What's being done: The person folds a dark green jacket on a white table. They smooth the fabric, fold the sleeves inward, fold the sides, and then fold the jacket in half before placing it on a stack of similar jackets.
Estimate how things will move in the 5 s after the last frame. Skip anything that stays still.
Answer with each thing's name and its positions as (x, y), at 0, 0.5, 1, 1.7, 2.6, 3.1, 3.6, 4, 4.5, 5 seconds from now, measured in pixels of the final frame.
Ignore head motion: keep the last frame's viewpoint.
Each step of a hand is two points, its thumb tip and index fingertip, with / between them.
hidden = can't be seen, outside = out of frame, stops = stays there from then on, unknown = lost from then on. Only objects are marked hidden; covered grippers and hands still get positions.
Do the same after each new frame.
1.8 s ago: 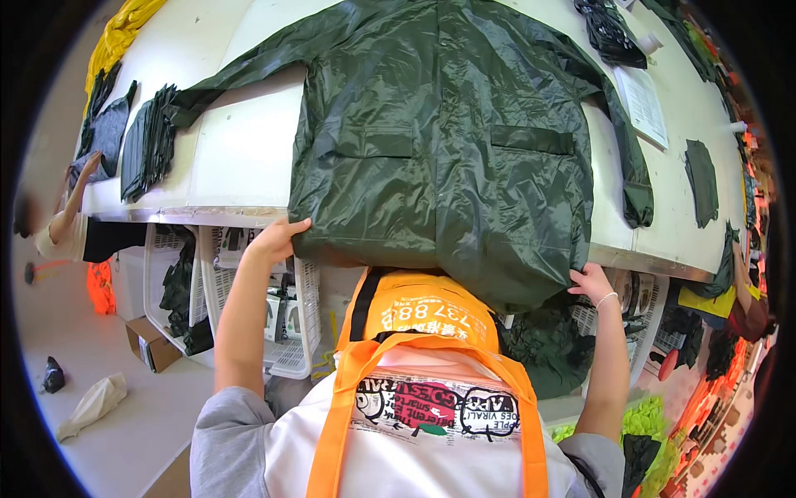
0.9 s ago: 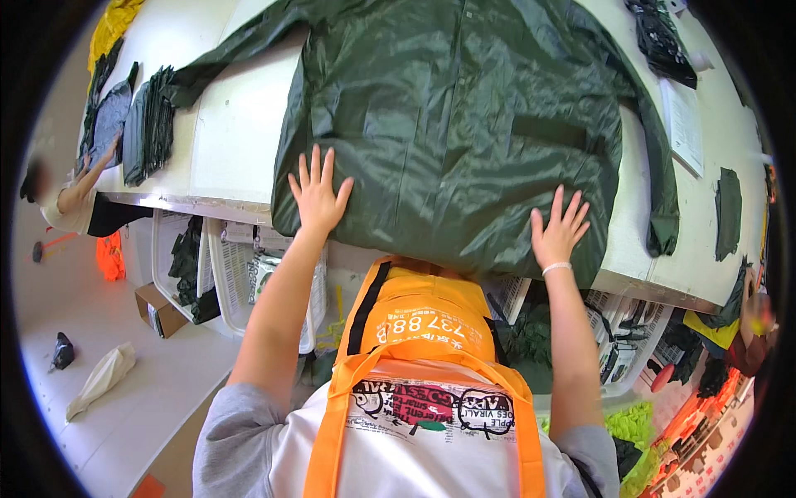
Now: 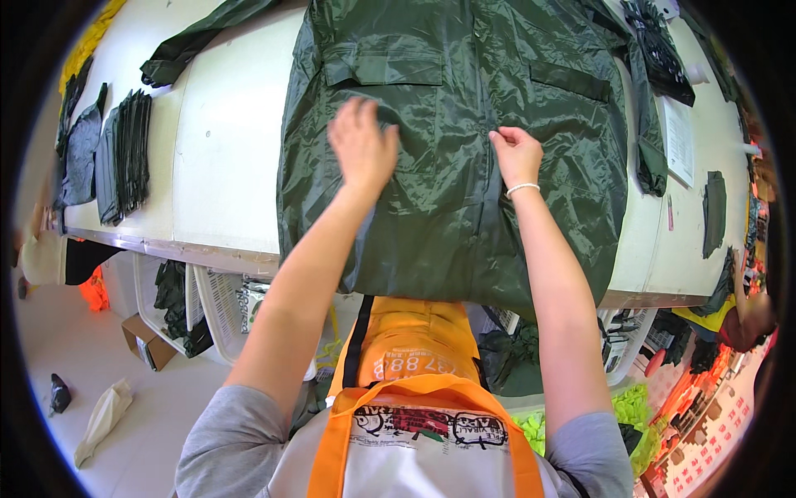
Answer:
dark green jacket: (473, 81) (469, 84) (471, 97) (479, 115) (482, 111) (464, 115) (464, 109) (478, 97) stops
small thread snips: (670, 213) (670, 213) (670, 213) (670, 213) (670, 213) (670, 213) (606, 179) (475, 137) (478, 129) (477, 136)
left hand: (396, 127)/(372, 101) (477, 127)/(472, 141) (481, 128)/(470, 139) (474, 254)/(457, 262) (443, 268)/(436, 285) (460, 283)/(443, 292) (358, 165)/(338, 125) (363, 178)/(348, 139) (448, 142)/(452, 123) (448, 134)/(451, 130)
right hand: (494, 132)/(500, 129) (482, 134)/(484, 133) (485, 193)/(488, 158) (464, 273)/(474, 268) (447, 297)/(452, 297) (671, 197)/(678, 192) (648, 142)/(642, 142) (462, 147)/(467, 136) (465, 132)/(466, 139) (475, 154)/(484, 151)

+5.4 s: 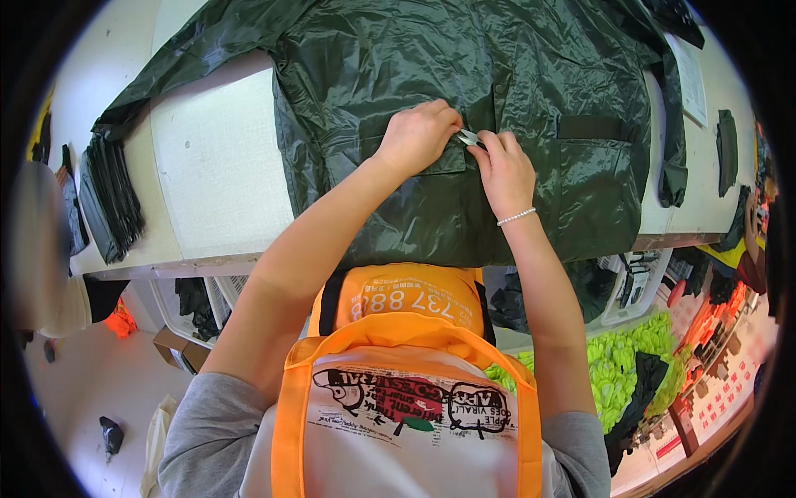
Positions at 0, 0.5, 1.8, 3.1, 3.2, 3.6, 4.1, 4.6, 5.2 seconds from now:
dark green jacket: (479, 81) (466, 87) (472, 86) (447, 95) (447, 92) (472, 86) (449, 97) (473, 121) (435, 145)
small thread snips: (474, 141) (448, 161) (486, 118) (367, 157) (360, 159) (358, 171) (380, 209) (404, 251) (322, 308)
left hand: (452, 129)/(453, 125) (363, 259)/(348, 255) (445, 153)/(443, 150) (397, 271)/(384, 238) (349, 252)/(339, 232) (146, 104)/(158, 104) (294, 183)/(323, 163) (353, 251)/(343, 215) (273, 253)/(272, 233)
right hand: (471, 149)/(482, 142) (466, 160)/(459, 143) (477, 123)/(490, 116) (382, 147)/(369, 134) (377, 167)/(358, 153) (388, 161)/(369, 152) (474, 148)/(462, 131) (399, 231)/(397, 224) (320, 290)/(316, 278)

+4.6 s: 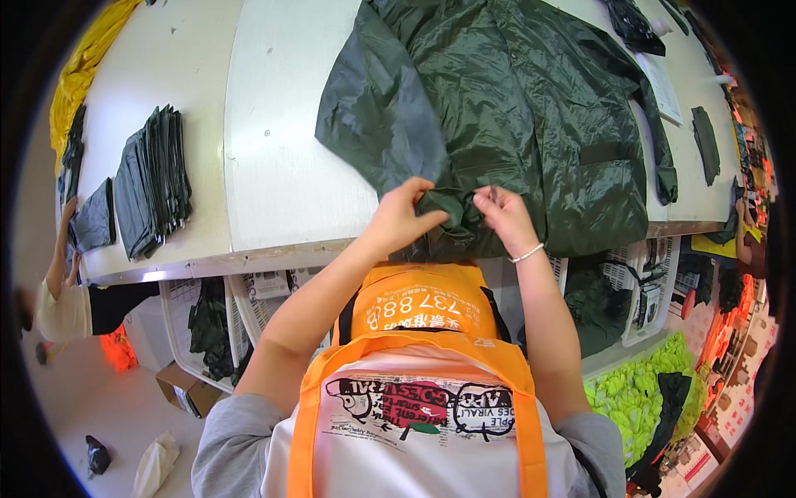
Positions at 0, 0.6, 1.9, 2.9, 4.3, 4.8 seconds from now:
dark green jacket: (520, 118) (502, 126) (502, 111) (496, 110) (477, 114) (545, 140)
small thread snips: (494, 197) (442, 221) (446, 151) (476, 194) (423, 196) (555, 210)
left hand: (437, 215)/(426, 185) (348, 224)/(349, 205) (397, 234)/(381, 194) (372, 166)/(356, 163) (377, 201)/(363, 205) (415, 250)/(432, 204)
right hand: (476, 199)/(471, 197) (419, 231)/(416, 219) (414, 160)/(437, 154) (438, 207)/(461, 185) (413, 208)/(427, 200) (567, 212)/(567, 205)

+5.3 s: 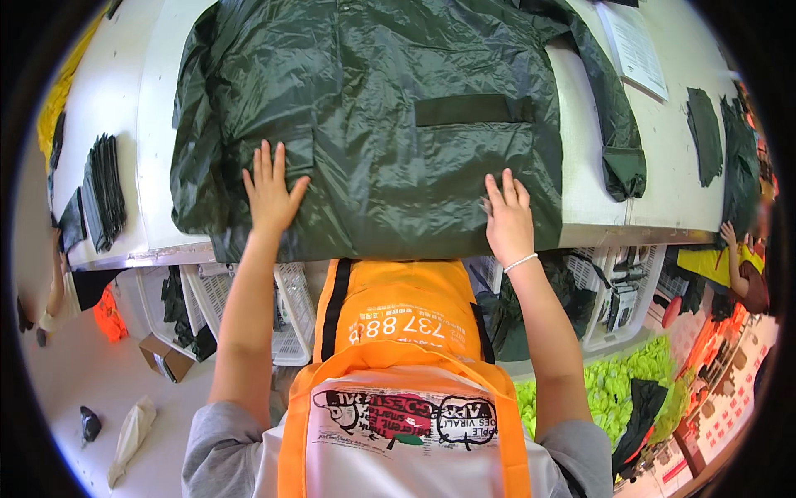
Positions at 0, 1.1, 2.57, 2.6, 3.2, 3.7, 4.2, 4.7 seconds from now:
dark green jacket: (361, 106) (360, 97) (356, 103) (356, 103) (356, 103) (356, 103) (373, 85) (367, 92)
small thread snips: (488, 208) (518, 146) (424, 116) (424, 116) (419, 114) (664, 176) (616, 152) (549, 129)
left hand: (306, 179)/(281, 146) (474, 179)/(463, 135) (449, 180)/(449, 154) (449, 180)/(449, 154) (448, 180)/(447, 155) (442, 177)/(443, 152) (518, 135)/(519, 110) (519, 131)/(512, 119)
right hand: (496, 203)/(495, 177) (509, 150)/(509, 131) (427, 120)/(428, 113) (427, 120)/(428, 113) (427, 118)/(423, 112) (640, 165)/(659, 164) (599, 144)/(604, 138) (543, 124)/(527, 122)

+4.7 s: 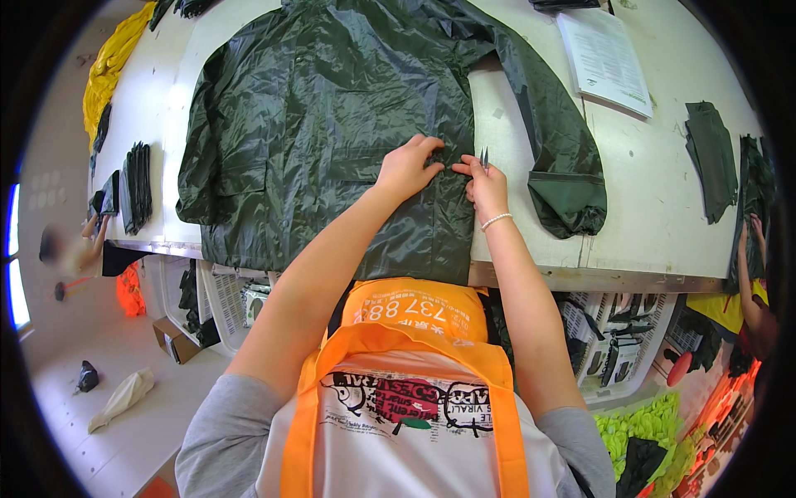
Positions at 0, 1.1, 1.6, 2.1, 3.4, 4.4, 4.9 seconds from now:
dark green jacket: (317, 137) (321, 131) (326, 132) (321, 149) (328, 136) (334, 136) (336, 138)
small thread snips: (484, 163) (447, 156) (608, 222) (561, 217) (574, 192) (575, 207) (568, 202)
left hand: (441, 167)/(436, 156) (427, 144)/(425, 143) (336, 287)/(323, 276) (480, 239)/(484, 212) (525, 209)/(526, 159) (526, 189)/(518, 177) (533, 201)/(526, 185)
right hand: (473, 159)/(462, 158) (447, 163)/(454, 158) (590, 217)/(597, 213) (526, 205)/(532, 183) (542, 179)/(547, 175) (563, 207)/(571, 198) (552, 204)/(565, 194)

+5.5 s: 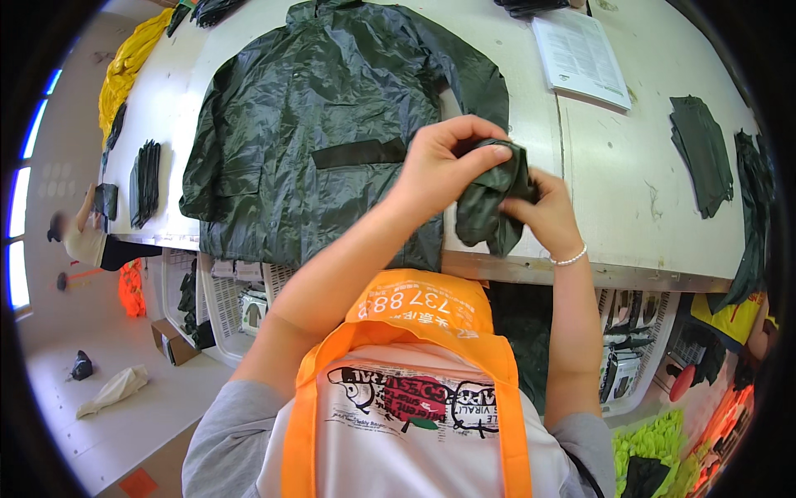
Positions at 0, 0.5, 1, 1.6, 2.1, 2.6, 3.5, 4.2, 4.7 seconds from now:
dark green jacket: (311, 137) (301, 142) (305, 138) (305, 140) (306, 139) (312, 141) (309, 143) (302, 140) (271, 142)
small thread snips: (531, 192) (541, 202) (593, 179) (598, 221) (618, 224) (533, 232) hidden (559, 218) (474, 179)
left hand: (502, 155)/(501, 142) (453, 114)/(453, 117) (478, 145)/(452, 140) (481, 175)/(469, 128) (470, 195)/(466, 188) (458, 180)/(462, 179) (467, 205)/(468, 204) (464, 217)/(466, 216) (386, 192)/(395, 176)
right hand: (512, 193)/(520, 186) (494, 205)/(512, 180) (544, 172)/(556, 183) (570, 200)/(585, 209) (579, 203)/(596, 209) (504, 218)/(518, 208) (523, 209)/(531, 197) (522, 206)/(534, 185) (443, 171)/(453, 176)

